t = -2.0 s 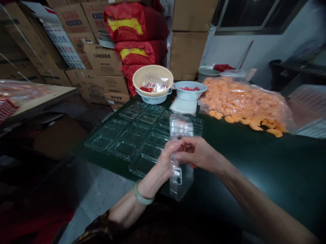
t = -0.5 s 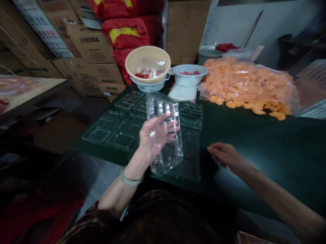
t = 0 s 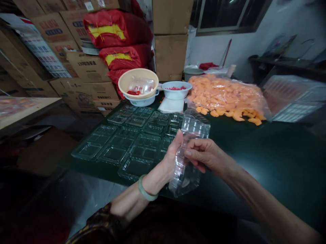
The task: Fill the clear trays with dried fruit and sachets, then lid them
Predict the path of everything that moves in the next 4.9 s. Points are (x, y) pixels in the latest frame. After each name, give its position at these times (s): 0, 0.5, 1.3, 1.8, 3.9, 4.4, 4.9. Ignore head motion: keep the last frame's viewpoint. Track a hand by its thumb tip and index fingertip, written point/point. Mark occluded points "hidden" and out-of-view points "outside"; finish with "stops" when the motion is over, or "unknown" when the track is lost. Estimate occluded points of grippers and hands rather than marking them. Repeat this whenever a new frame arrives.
clear plastic tray: hidden (195, 149) (202, 125) stops
clear plastic tray: (187, 153) (180, 144) (175, 136) (222, 152) (211, 158) stops
left hand: (177, 130)/(203, 137) (182, 130)/(185, 126) (172, 118)/(179, 120) (206, 129)/(207, 129) (121, 120)/(117, 117) (166, 109)/(168, 109) (174, 112)/(175, 110)
right hand: (183, 151)/(192, 159) (201, 137)/(206, 147) (214, 124)/(217, 126) (232, 159)/(241, 169) (228, 150)/(231, 143) unknown

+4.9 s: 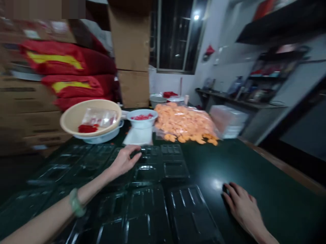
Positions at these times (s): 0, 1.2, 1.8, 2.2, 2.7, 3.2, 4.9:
stack of clear trays: hidden (227, 112) (239, 100) (237, 120) (205, 184) (143, 195) (156, 196)
left hand: (141, 152)/(142, 148) (206, 182)/(213, 171) (221, 194)/(215, 170) (237, 159)/(224, 153) (192, 180)/(188, 168) outside/(143, 177) (143, 182)/(159, 168)
right hand: (228, 195)/(227, 189) (229, 115)/(231, 115) (240, 106)/(242, 110) (240, 139)/(243, 143) (234, 193)/(228, 196) (153, 232)/(161, 225) unknown

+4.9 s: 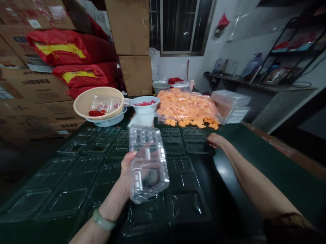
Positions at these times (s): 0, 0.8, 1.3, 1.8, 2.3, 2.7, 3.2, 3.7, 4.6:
stack of clear trays: (148, 163) (170, 174) (159, 150) (168, 156) (199, 168) (201, 166) (177, 139) (186, 139) (213, 151)
clear plastic tray: hidden hidden (210, 156) (217, 185) stops
clear plastic tray: hidden hidden hidden hidden hidden hidden (241, 143) (216, 141) hidden
left hand: (135, 151)/(152, 143) (166, 158)/(181, 168) (157, 140)/(163, 137) (162, 142)/(173, 140) (199, 154)/(206, 162) (210, 154)/(212, 157) (174, 127)/(180, 125) (183, 127)/(189, 127) (214, 134)/(222, 148)

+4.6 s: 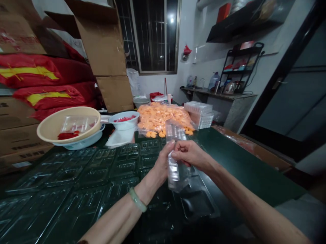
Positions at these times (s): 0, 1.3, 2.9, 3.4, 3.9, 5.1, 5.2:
stack of clear trays: (177, 156) (180, 156) (178, 145) (174, 146) (180, 147) (178, 145) (180, 146)
clear plastic tray: hidden hidden (225, 135) hidden hidden (220, 141) (220, 141)
left hand: (175, 141)/(184, 152) (176, 143)/(185, 145) (180, 135)/(181, 133) (170, 134)/(178, 135) (178, 133)/(182, 134) (175, 133)/(183, 135) (178, 135)/(187, 137)
right hand: (171, 154)/(179, 156) (239, 180)/(240, 179) (235, 132)/(239, 137) unknown

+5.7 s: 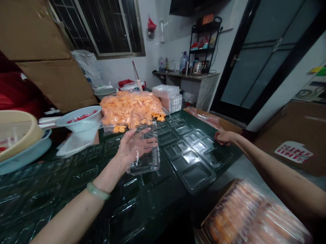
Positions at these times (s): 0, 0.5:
stack of clear trays: (144, 144) (130, 163)
left hand: (136, 130)/(150, 130) (99, 146)/(125, 140)
right hand: (215, 139)/(217, 139) (140, 154)/(147, 146)

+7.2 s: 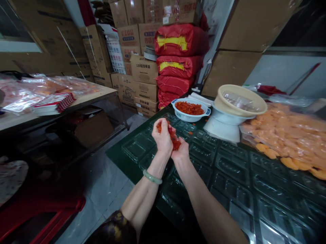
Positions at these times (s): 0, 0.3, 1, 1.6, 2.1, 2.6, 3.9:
handful of red dried fruit: (167, 133) (160, 132) (147, 143) (144, 144) (144, 144) (145, 146) (146, 146)
small portion of red dried fruit: hidden (175, 146) (173, 116) (169, 112) (170, 114) hidden (169, 116)
left hand: (165, 119)/(164, 120) (156, 122)/(157, 125) (152, 138)/(155, 143) (149, 138)/(151, 144) (149, 138)/(151, 144) (149, 140)/(152, 145) (149, 141)/(153, 145)
right hand: (177, 136)/(175, 134) (173, 138)/(174, 139) (170, 113)/(170, 113) (166, 111)/(167, 114) (166, 111)/(167, 113) unknown

